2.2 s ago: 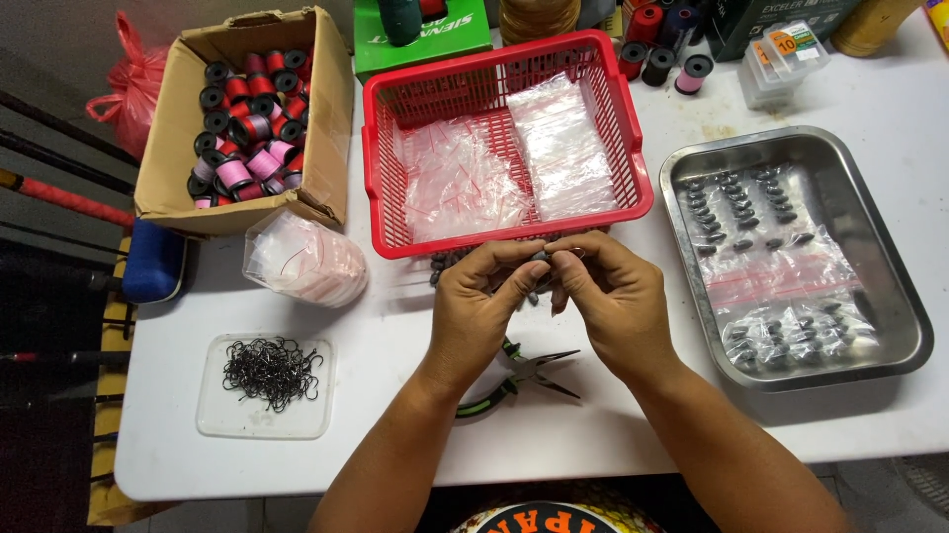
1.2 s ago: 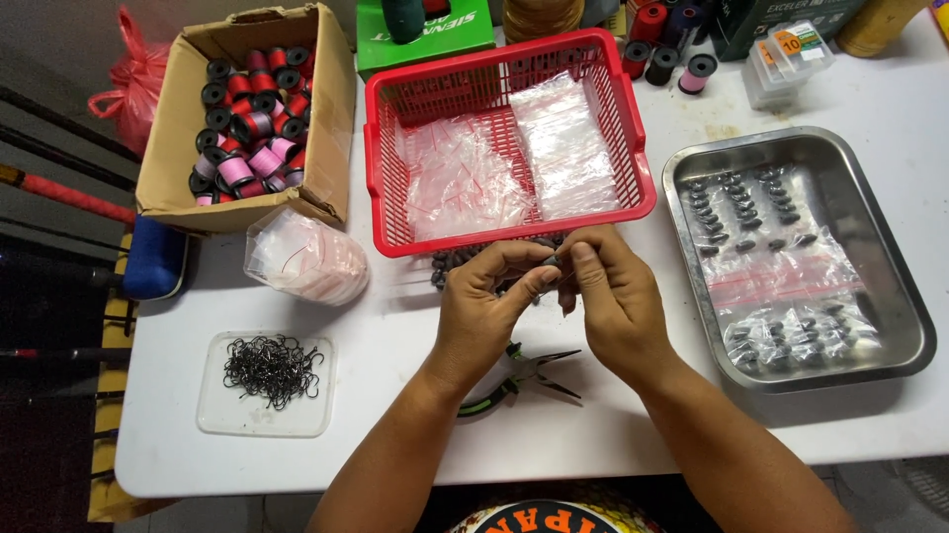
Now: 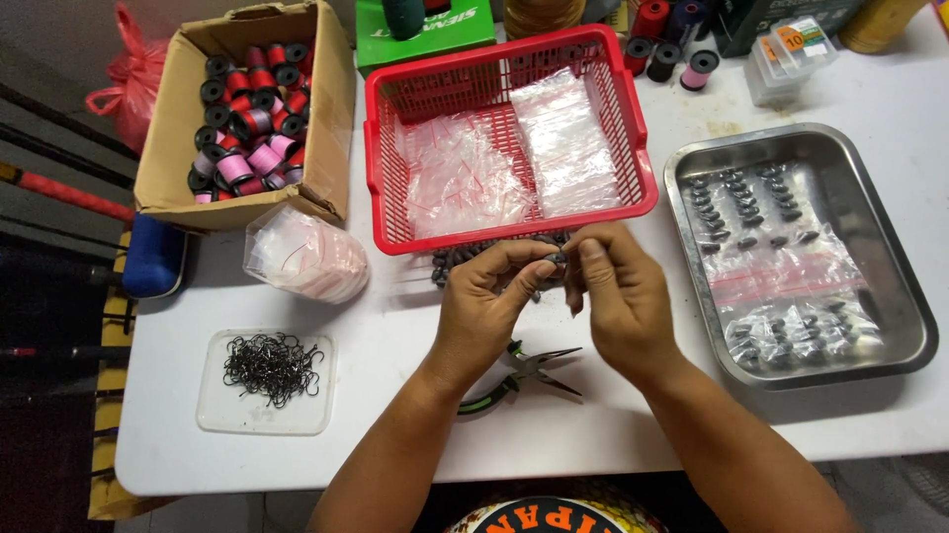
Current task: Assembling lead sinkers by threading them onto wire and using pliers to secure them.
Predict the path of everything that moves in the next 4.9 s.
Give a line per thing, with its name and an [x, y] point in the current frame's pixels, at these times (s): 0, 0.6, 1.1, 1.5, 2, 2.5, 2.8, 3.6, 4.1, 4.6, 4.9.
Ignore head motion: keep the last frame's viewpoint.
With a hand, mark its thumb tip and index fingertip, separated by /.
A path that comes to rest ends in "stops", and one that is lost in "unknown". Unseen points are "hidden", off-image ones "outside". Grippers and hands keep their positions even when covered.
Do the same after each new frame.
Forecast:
oval gray lead sinker: [556, 261] [556, 262] [553, 263] [552, 263] [551, 265] [553, 262] [555, 264] [559, 267] [528, 252] stops
thin bent metal wire: [569, 253] [569, 254] [566, 255] [562, 256] [564, 255] [565, 254] [570, 253] [604, 238] stops
left hand: [550, 263]/[557, 250] [551, 261]/[562, 251] [547, 260]/[561, 255] [544, 259]/[560, 256] [556, 272]/[558, 254] [550, 266]/[556, 252] [547, 264]/[556, 252] [550, 266]/[560, 257] [521, 244]/[535, 241] stops
right hand: [590, 242]/[563, 252] [587, 246]/[561, 255] [586, 244]/[560, 257] [582, 247]/[555, 263] [578, 246]/[555, 258] [579, 243]/[554, 258] [589, 240]/[563, 253] [647, 213]/[616, 225] [652, 209]/[624, 221] [646, 214]/[620, 226] [638, 217]/[612, 229]

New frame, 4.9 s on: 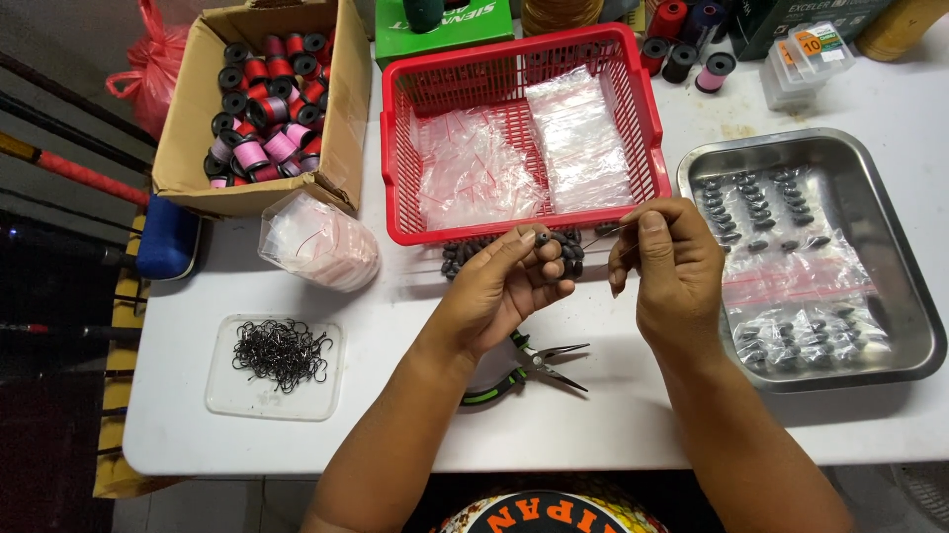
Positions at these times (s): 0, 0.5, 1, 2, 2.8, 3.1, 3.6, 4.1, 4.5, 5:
oval gray lead sinker: [541, 238] [543, 238] [542, 232] [569, 251] stops
thin bent metal wire: [618, 227] [618, 225] [616, 225] [607, 240] [590, 240] [597, 241] [587, 245] stops
left hand: [529, 236]/[546, 235] [533, 239]/[548, 222] [535, 238]/[551, 224] [570, 257]/[579, 238] [569, 257]/[573, 242] [570, 259]/[574, 240] [572, 260]/[572, 241] [573, 264]/[570, 244] stops
right hand: [652, 213]/[627, 224] [655, 211]/[626, 223] [651, 212]/[623, 224] [636, 236]/[614, 237] [614, 227]/[589, 241] [631, 220]/[602, 235] [609, 230]/[586, 247] [622, 227]/[596, 243] stops

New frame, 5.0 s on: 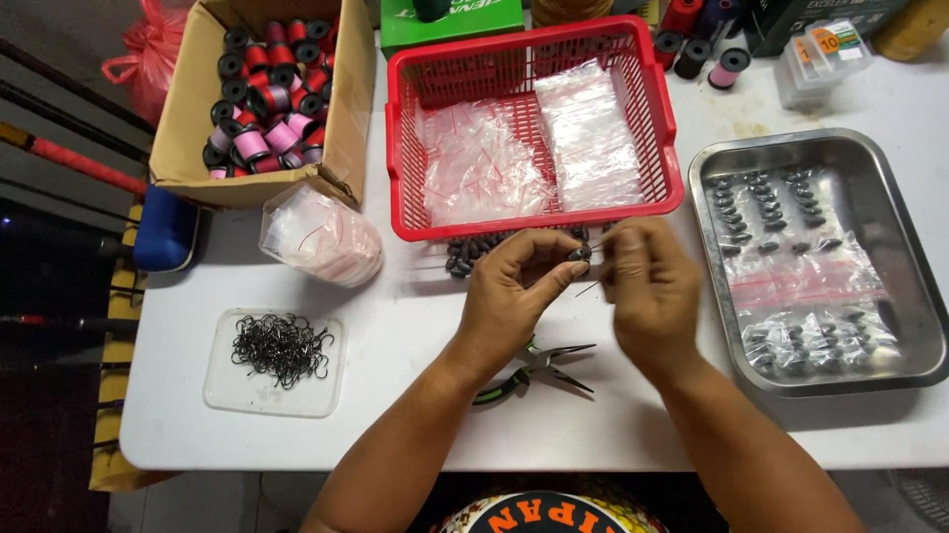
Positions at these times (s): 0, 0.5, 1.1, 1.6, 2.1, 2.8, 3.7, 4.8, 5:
thin bent metal wire: [599, 247] [580, 292] [595, 288] [583, 293] [597, 284] [596, 283] [605, 280] [601, 287] [592, 295]
left hand: [582, 264]/[577, 245] [584, 269]/[576, 247] [582, 267]/[567, 252] [586, 268]/[578, 248] [580, 262]/[579, 243] [580, 260]/[581, 243] [571, 252]/[583, 248] stops
right hand: [630, 229]/[602, 244] [611, 239]/[587, 258] [631, 232]/[604, 245] [612, 238]/[588, 256] [636, 227]/[607, 242] [641, 227]/[610, 237] [651, 223]/[619, 237] [640, 230]/[611, 246] [625, 235]/[597, 253]

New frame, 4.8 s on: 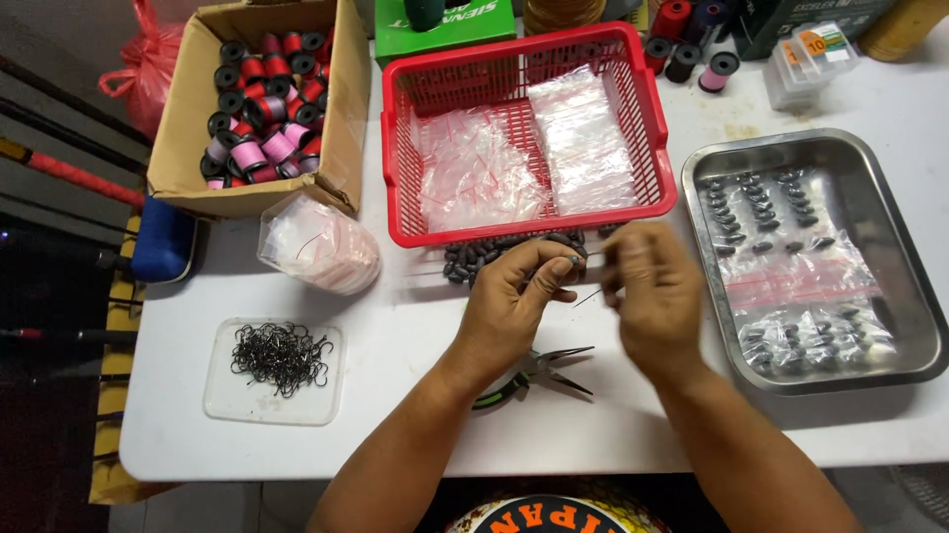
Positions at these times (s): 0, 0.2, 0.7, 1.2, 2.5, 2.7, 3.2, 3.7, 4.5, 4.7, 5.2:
left hand: [565, 254]/[582, 260] [566, 253]/[584, 262] [563, 254]/[581, 264] [559, 249]/[582, 271] [580, 263]/[578, 247] [582, 264]/[581, 250] [572, 259]/[574, 248] stops
right hand: [635, 232]/[606, 249] [620, 238]/[593, 256] [628, 229]/[600, 246] [644, 225]/[614, 243] [651, 218]/[621, 234] [638, 222]/[610, 241] [637, 226]/[609, 242] [629, 235]/[602, 250] [631, 231]/[602, 248] [619, 241]/[590, 259] [638, 229]/[609, 245]

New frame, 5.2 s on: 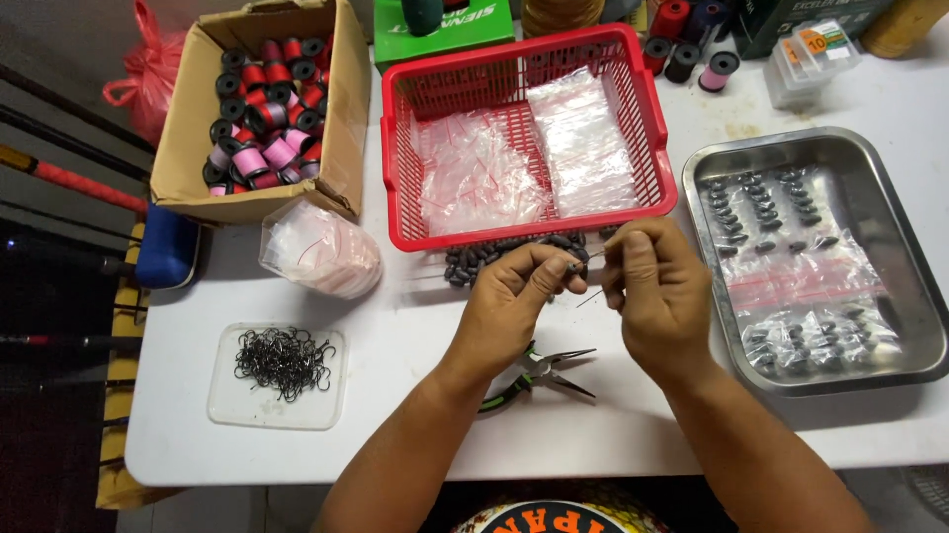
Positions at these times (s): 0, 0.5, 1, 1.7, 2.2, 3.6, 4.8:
oval gray lead sinker: [572, 268] [568, 272] [565, 272] [561, 258] [532, 235] [546, 249] [555, 267]
thin bent metal wire: [599, 290] [585, 300] [583, 303] [657, 228] [572, 317] [589, 309] [614, 285]
left hand: [568, 257]/[584, 264] [565, 254]/[584, 276] [556, 250]/[582, 287] [553, 247]/[571, 261] [522, 233]/[539, 231] [553, 257]/[546, 240] [569, 274]/[557, 256]
right hand: [637, 231]/[608, 248] [611, 246]/[585, 264] [601, 245]/[579, 269] [719, 203]/[683, 218] [575, 291]/[568, 290] [616, 274]/[598, 286] [645, 258]/[622, 267]

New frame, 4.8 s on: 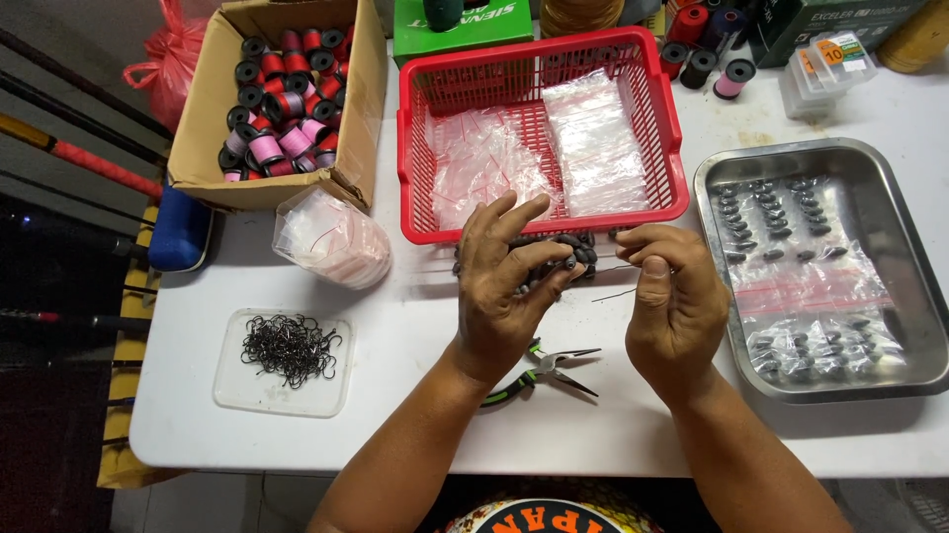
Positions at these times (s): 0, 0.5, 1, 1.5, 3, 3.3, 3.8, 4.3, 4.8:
oval gray lead sinker: [568, 262] [567, 259] [553, 246] [516, 226] [571, 364] [607, 350] hidden hidden hidden
thin bent metal wire: [626, 281] [623, 282] [624, 233] [656, 217] hidden hidden hidden hidden hidden
left hand: [581, 270]/[570, 250] [582, 266]/[565, 251] [569, 257]/[552, 246] [528, 232]/[519, 217] [577, 369]/[578, 354] [543, 382]/[528, 336] [516, 374]/[525, 334] stops
right hand: [659, 255]/[635, 263] [656, 254]/[631, 265] [670, 233]/[644, 239] [685, 212]/[664, 210] [574, 376]/[575, 353] [610, 356]/[606, 339] [569, 364]/[567, 350] [554, 372]/[544, 362] [549, 364]/[544, 355]

